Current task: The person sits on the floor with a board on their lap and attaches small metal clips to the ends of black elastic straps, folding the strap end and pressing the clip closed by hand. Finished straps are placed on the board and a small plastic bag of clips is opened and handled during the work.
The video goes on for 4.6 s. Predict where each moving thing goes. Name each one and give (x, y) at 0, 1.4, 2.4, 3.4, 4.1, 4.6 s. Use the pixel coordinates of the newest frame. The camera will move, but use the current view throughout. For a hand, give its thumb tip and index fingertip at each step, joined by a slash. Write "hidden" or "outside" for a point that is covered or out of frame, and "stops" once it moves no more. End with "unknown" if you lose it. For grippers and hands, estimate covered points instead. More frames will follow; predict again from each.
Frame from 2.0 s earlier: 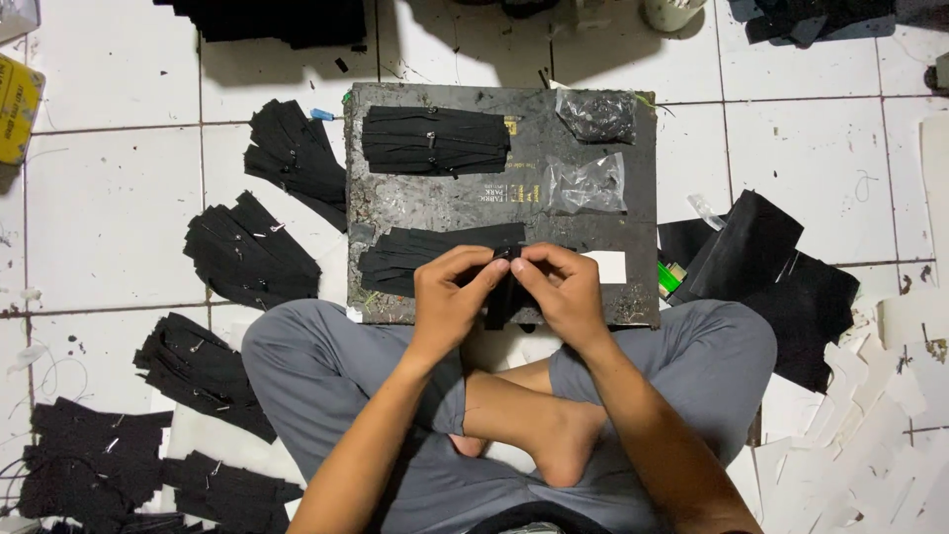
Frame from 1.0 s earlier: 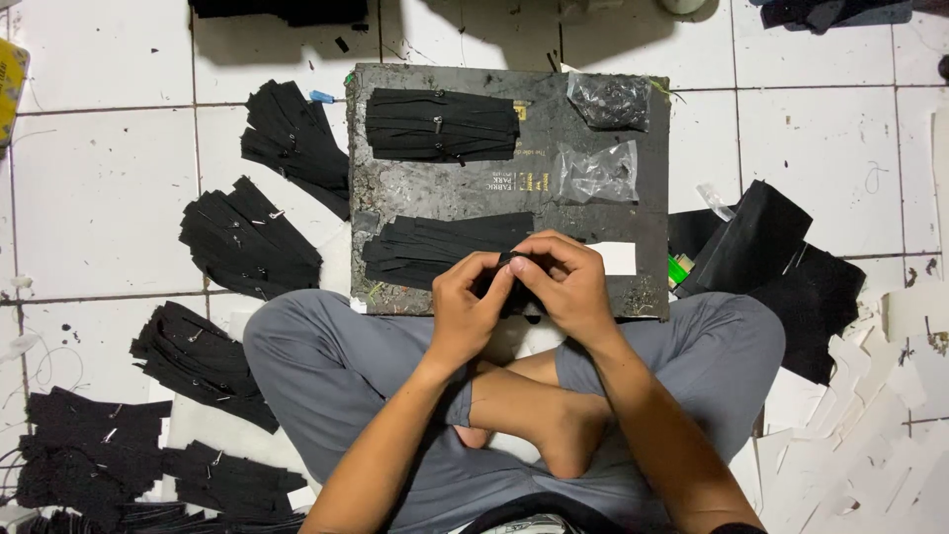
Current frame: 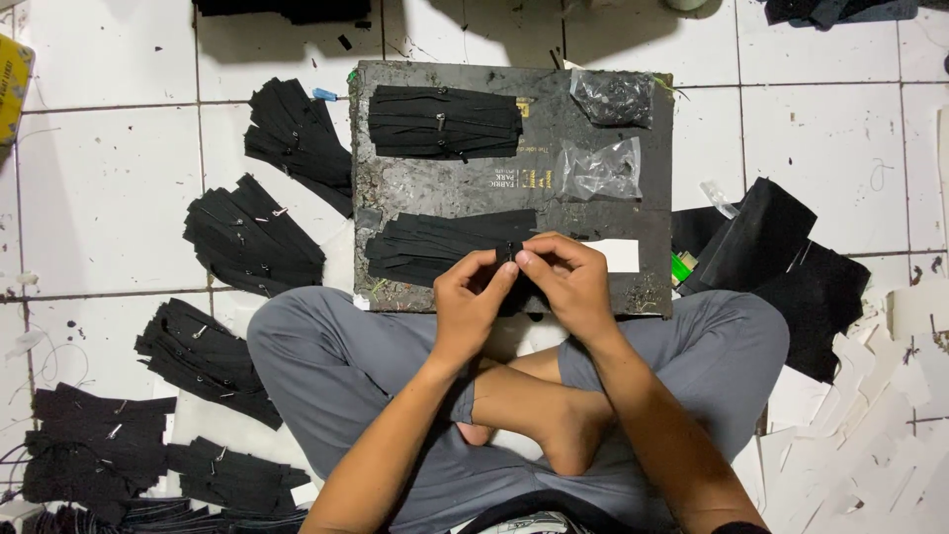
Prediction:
black fabric strap: (516, 285) (517, 292) (521, 291) (498, 260) (487, 261) (495, 264)
left hand: (512, 268)/(514, 264) (512, 273)/(514, 275) (513, 266)/(514, 258) (471, 244)/(468, 242) (440, 231)/(443, 232) (452, 239)/(459, 241)
right hand: (523, 257)/(520, 253) (514, 268)/(514, 262) (511, 276)/(515, 274) (516, 274)/(512, 271) (533, 277)/(520, 261) (515, 277)/(508, 280)

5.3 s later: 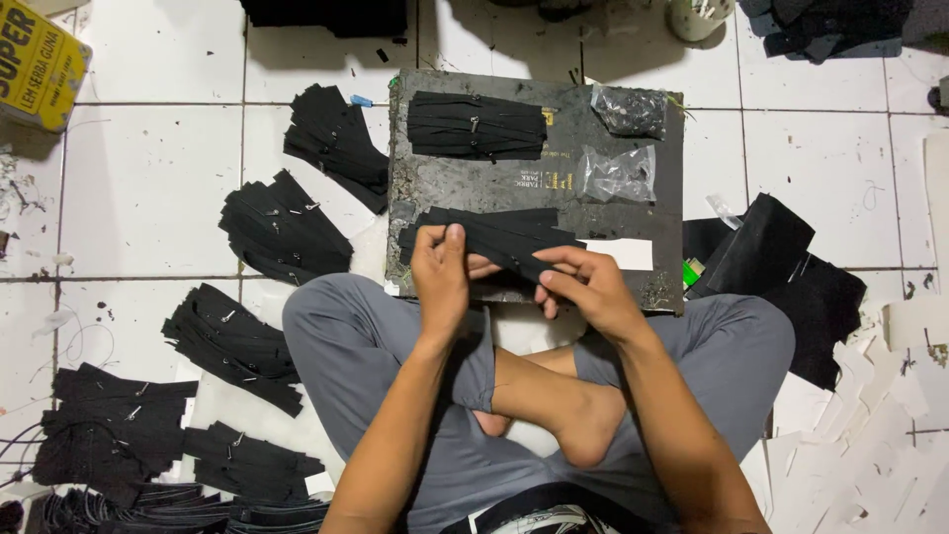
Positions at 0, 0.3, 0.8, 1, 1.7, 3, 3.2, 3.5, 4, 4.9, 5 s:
black fabric strap: (509, 257) (501, 228) (475, 123) (475, 123) hidden hidden hidden hidden hidden hidden hidden
black fabric strap: hidden hidden hidden hidden hidden (557, 260) (559, 272) (530, 273) (550, 273) (546, 281) (544, 281)
left hand: (450, 229)/(452, 233) (435, 206)/(435, 214) (420, 135)/(388, 119) (414, 152)/(391, 126) (501, 227)/(514, 220) (536, 246)/(538, 271) (539, 254)/(542, 227) (518, 249)/(500, 206) (544, 272)/(539, 241) (544, 262)/(548, 263) (542, 257)/(547, 255)
right hand: (547, 277)/(536, 259) (567, 242)/(562, 215) (532, 143)/(567, 86) (526, 174)/(539, 128) (595, 245)/(598, 226) (574, 281)/(580, 258) (559, 318)/(563, 297) (538, 345)/(542, 308) (568, 256)/(566, 238) (563, 259)/(560, 258) (570, 257)/(566, 253)

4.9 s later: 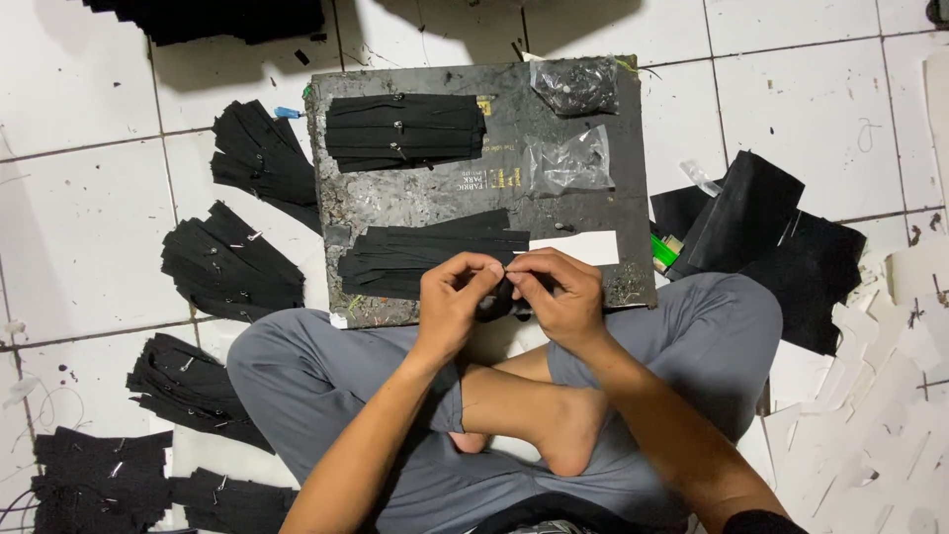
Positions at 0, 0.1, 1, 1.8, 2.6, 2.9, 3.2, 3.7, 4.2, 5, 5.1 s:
black fabric strap: (498, 295) (498, 294) (504, 285) (513, 288) (515, 286) (514, 292) (515, 289) (516, 300) stops
small metal clip: (565, 227) (565, 227) hidden (530, 259) (530, 267) (528, 268) (526, 269) (521, 277) (521, 285) (521, 275) (523, 276)
left hand: (497, 272)/(502, 272) (493, 267)/(500, 264) (489, 268)/(493, 271) (505, 277)/(509, 278) (505, 274)/(507, 278) (505, 285)/(504, 286) (502, 284)/(505, 288) (508, 289)/(507, 289) (511, 293)/(509, 291) (502, 281)/(505, 283) (502, 281)/(506, 285)
right hand: (512, 270)/(509, 270) (521, 266)/(517, 262) (556, 231)/(555, 224) (540, 262)/(539, 247) (540, 266)/(535, 253) (538, 268)/(532, 255) (534, 273)/(530, 260) (528, 282)/(525, 271) (527, 288)/(524, 277) (528, 283)/(527, 272) (530, 280)/(528, 270)

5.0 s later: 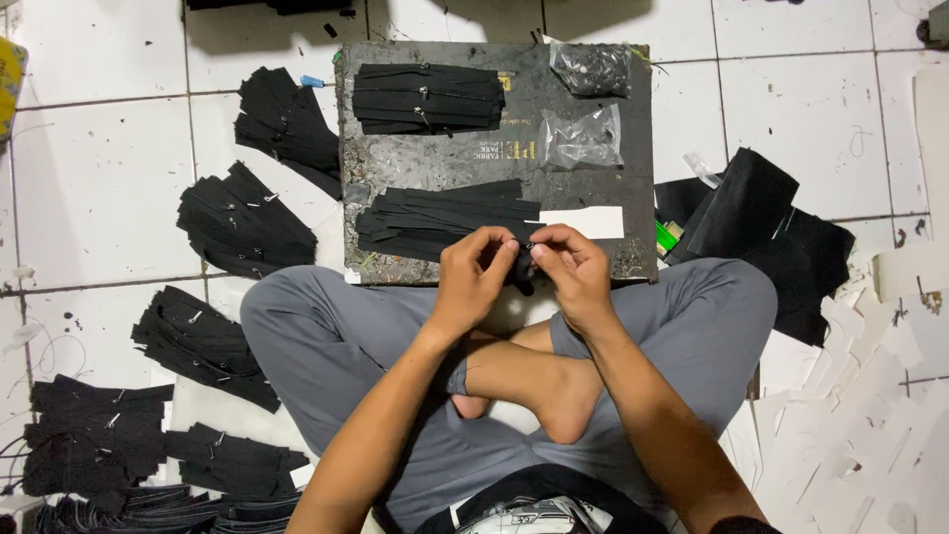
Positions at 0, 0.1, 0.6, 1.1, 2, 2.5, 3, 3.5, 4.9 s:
left hand: (511, 245)/(514, 247) (511, 245)/(514, 249) (516, 251)/(517, 254) (519, 252)/(520, 255) stops

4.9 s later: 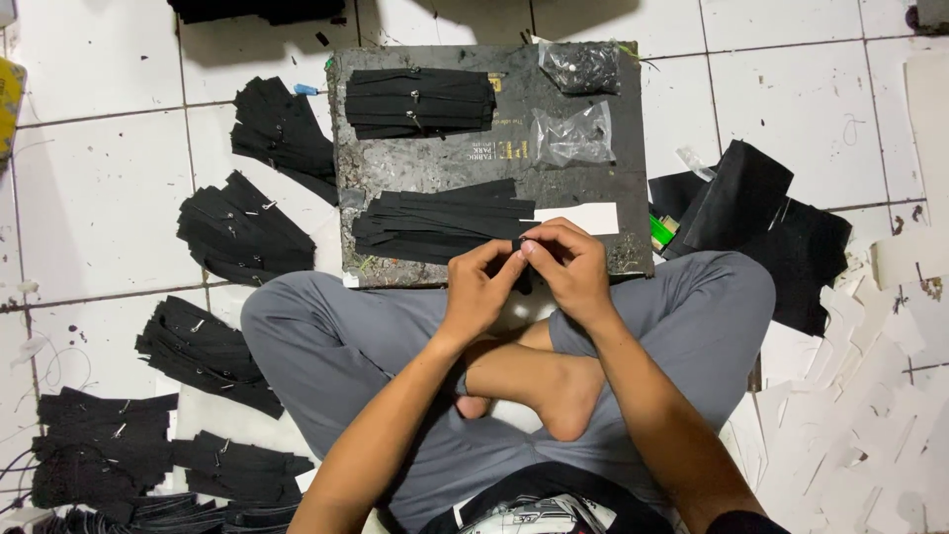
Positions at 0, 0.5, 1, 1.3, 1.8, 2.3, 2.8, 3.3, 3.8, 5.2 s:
black fabric strap: (522, 268) (523, 272) (522, 270) (522, 271) (522, 271) (522, 270) (524, 270) (519, 263) (495, 253) (500, 248)
left hand: (521, 255)/(525, 258) (521, 256)/(526, 262) (518, 251)/(525, 251) (518, 251)/(525, 253) (518, 251)/(525, 253) (518, 252)/(524, 256) (519, 251)/(524, 248) (507, 245)/(513, 235) (472, 226)/(477, 225) (487, 234)/(485, 239)
right hand: (524, 245)/(524, 240) (525, 249)/(524, 244) (524, 243)/(524, 237) (524, 244)/(526, 240) (524, 244)/(524, 239) (522, 242)/(523, 238) (527, 239)/(528, 238) (527, 246)/(528, 248) (507, 266)/(502, 264) (517, 252)/(510, 252)

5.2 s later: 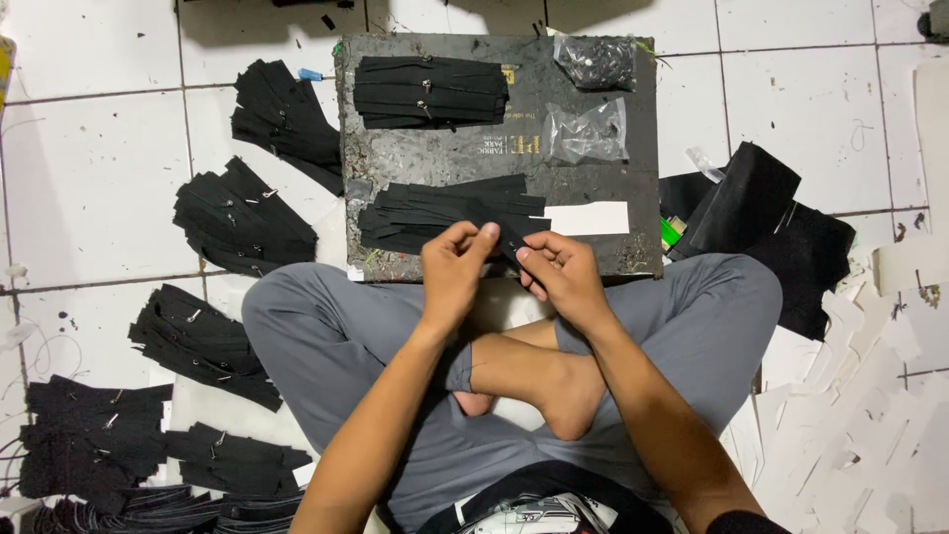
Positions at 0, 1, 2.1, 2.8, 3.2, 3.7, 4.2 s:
black fabric strap: (507, 248) (486, 241) (419, 80) hidden hidden hidden hidden
small metal clip: (509, 245) (478, 238) (413, 85) hidden hidden hidden hidden
left hand: (494, 233)/(491, 238) (437, 212)/(446, 227) (287, 109)/(285, 110) (517, 255)/(513, 185) (517, 241)/(496, 178) (509, 232)/(495, 183) (499, 208)/(493, 185)
right hand: (524, 252)/(516, 252) (526, 253)/(520, 248) (522, 101)/(525, 73) (530, 220)/(528, 190) (528, 241)/(526, 204) (588, 116)/(592, 95) (612, 91)/(612, 58)

